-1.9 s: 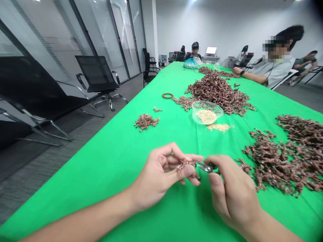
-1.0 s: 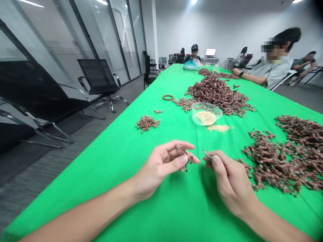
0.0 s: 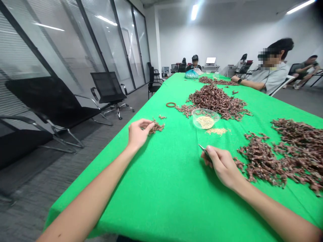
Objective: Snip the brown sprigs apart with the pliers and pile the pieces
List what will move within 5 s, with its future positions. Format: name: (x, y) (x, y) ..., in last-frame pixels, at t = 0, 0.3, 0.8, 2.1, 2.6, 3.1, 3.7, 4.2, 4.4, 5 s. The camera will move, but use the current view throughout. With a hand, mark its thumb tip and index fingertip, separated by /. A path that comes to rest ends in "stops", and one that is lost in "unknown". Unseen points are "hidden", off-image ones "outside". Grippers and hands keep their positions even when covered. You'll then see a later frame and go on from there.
black-handled pliers: (205, 151) (203, 149) (189, 178) hidden (196, 181) (208, 163) (194, 148) (190, 152) (192, 155) (197, 158)
brown sprig: (239, 163) (239, 163) (239, 163) hidden (186, 153) (185, 151) (184, 149) (179, 140) (176, 137) (179, 156)
left hand: (154, 124)/(152, 123) (147, 124)/(145, 120) (193, 140)/(192, 132) unknown
right hand: (207, 148)/(206, 162) (201, 150)/(201, 156) (188, 179)/(189, 175) unknown

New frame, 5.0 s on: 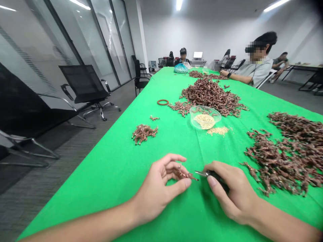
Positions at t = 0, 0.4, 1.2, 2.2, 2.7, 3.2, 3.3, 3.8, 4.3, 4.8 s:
black-handled pliers: (208, 175) (204, 179) (202, 180) (204, 178) (204, 177) (205, 179) (205, 179) (204, 181) (204, 181) (204, 184)
brown sprig: (185, 175) (184, 173) (188, 180) (191, 178) (189, 179) (190, 178) (190, 178) (190, 179) stops
left hand: (192, 184)/(187, 164) (191, 180)/(192, 158) (194, 187)/(195, 169) (198, 191)/(192, 169) (199, 196)/(192, 169) (198, 195)/(191, 169) (198, 195)/(191, 169) (197, 193)/(192, 169) (191, 184)/(192, 170) (193, 188)/(193, 172)
right hand: (209, 180)/(204, 178) (204, 187)/(199, 173) (201, 185)/(200, 174) (202, 185)/(200, 180) (204, 184)/(203, 186) (205, 186)/(202, 180) (206, 186)/(202, 180) (205, 187)/(206, 191) (206, 187)/(205, 194) (205, 189)/(206, 198)

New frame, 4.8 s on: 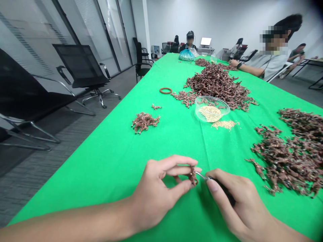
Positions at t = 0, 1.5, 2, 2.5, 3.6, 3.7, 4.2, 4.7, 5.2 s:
black-handled pliers: (208, 179) (208, 182) (214, 177) (211, 179) (214, 180) (213, 181) (210, 188) (211, 186) (212, 171)
brown sprig: (193, 176) (193, 176) (190, 169) (192, 173) (195, 173) (194, 173) (188, 182) (189, 179) (181, 170)
left hand: (197, 183)/(197, 167) (195, 184)/(199, 167) (198, 181)/(191, 161) (191, 182)/(196, 164) (201, 180)/(197, 192) (201, 180)/(197, 191) (216, 209)/(197, 201) (209, 202)/(199, 195) (199, 182)/(193, 177)
right hand: (209, 186)/(209, 194) (209, 189)/(212, 201) (214, 184)/(211, 171) (209, 184)/(213, 171) (210, 184)/(216, 172) (209, 184)/(215, 173) (206, 192)/(212, 179) (208, 192)/(212, 176) (210, 178)/(209, 172)

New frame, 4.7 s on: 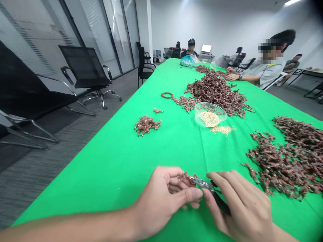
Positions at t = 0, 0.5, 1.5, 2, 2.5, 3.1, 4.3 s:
black-handled pliers: (208, 186) (210, 173) (211, 167) (214, 172) (213, 175) (211, 175) (208, 176)
brown sprig: (189, 179) (181, 171) (168, 146) (142, 121) hidden hidden hidden
small pile of brown sprigs: (147, 125) (147, 125) (147, 125) (147, 125) (149, 124) (154, 123) (155, 110)
left hand: (206, 199)/(198, 194) (197, 182)/(193, 177) (170, 153)/(173, 151) (146, 123)/(144, 124) (151, 125)/(147, 121) (155, 123)/(157, 117) (161, 112)/(157, 104)
right hand: (206, 192)/(210, 177) (208, 179)/(206, 174) (215, 172)/(214, 180) (220, 171)/(214, 182) (218, 174)/(212, 181) (216, 175)/(210, 180) (214, 176)/(210, 180)

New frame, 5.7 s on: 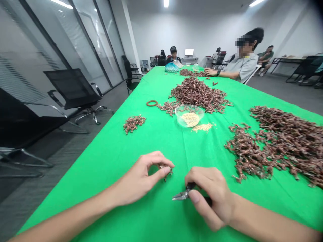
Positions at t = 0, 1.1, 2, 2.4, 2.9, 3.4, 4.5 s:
black-handled pliers: (187, 194) (182, 176) (179, 176) (179, 178) (180, 180) (181, 176) (178, 192)
brown sprig: (167, 171) (163, 172) (165, 174) (165, 175) (164, 174) (164, 178) (160, 191)
left hand: (172, 170)/(176, 171) (164, 180)/(167, 173) (164, 183)/(169, 175) (165, 183)/(169, 180) (165, 184)/(167, 179) (163, 178)/(171, 182) (161, 200)/(165, 196)
right hand: (192, 195)/(187, 193) (182, 181)/(182, 176) (176, 180)/(181, 171) (176, 182)/(182, 175) (176, 183)/(182, 178) (180, 180)/(181, 175) (177, 194)/(180, 182)

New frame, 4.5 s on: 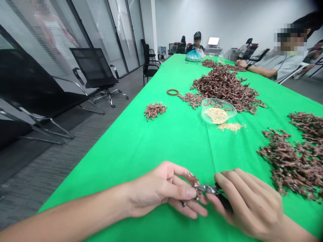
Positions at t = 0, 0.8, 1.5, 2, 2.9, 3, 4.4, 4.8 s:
black-handled pliers: (211, 190) (211, 192) (214, 178) (210, 183) (207, 190) (207, 190) (207, 187) (207, 190)
brown sprig: (194, 186) (191, 184) (186, 177) (187, 176) (191, 188) (190, 188) (188, 184) (189, 187)
left hand: (201, 197)/(201, 193) (206, 199)/(194, 187) (201, 190)/(195, 178) (203, 191)/(199, 176) (206, 207)/(203, 182) (206, 207)/(201, 180) (203, 194)/(200, 180) (207, 205)/(201, 184)
right hand: (209, 192)/(215, 181) (210, 194)/(216, 182) (216, 185)/(213, 178) (211, 188)/(209, 182) (209, 195)/(207, 186) (208, 194)/(206, 186) (207, 192)/(206, 185) (207, 195)/(209, 189)

